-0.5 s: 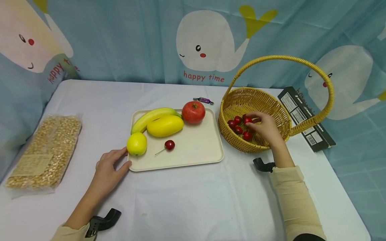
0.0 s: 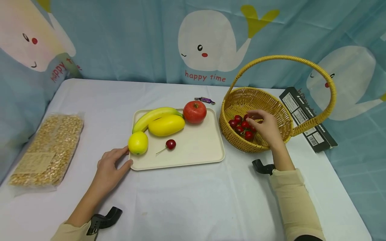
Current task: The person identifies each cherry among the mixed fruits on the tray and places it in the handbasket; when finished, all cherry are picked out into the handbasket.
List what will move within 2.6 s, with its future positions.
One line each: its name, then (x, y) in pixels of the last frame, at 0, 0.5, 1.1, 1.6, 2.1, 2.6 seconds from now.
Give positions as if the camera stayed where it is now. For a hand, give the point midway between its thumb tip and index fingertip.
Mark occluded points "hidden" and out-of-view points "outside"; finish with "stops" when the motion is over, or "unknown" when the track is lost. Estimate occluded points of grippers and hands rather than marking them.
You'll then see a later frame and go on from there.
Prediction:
dark red cherry with stem: (171, 144) (171, 144) (171, 145) (174, 143) (230, 121) (262, 115)
right hand: (243, 115) (180, 130) (161, 148) (167, 145) (223, 122) (257, 115)

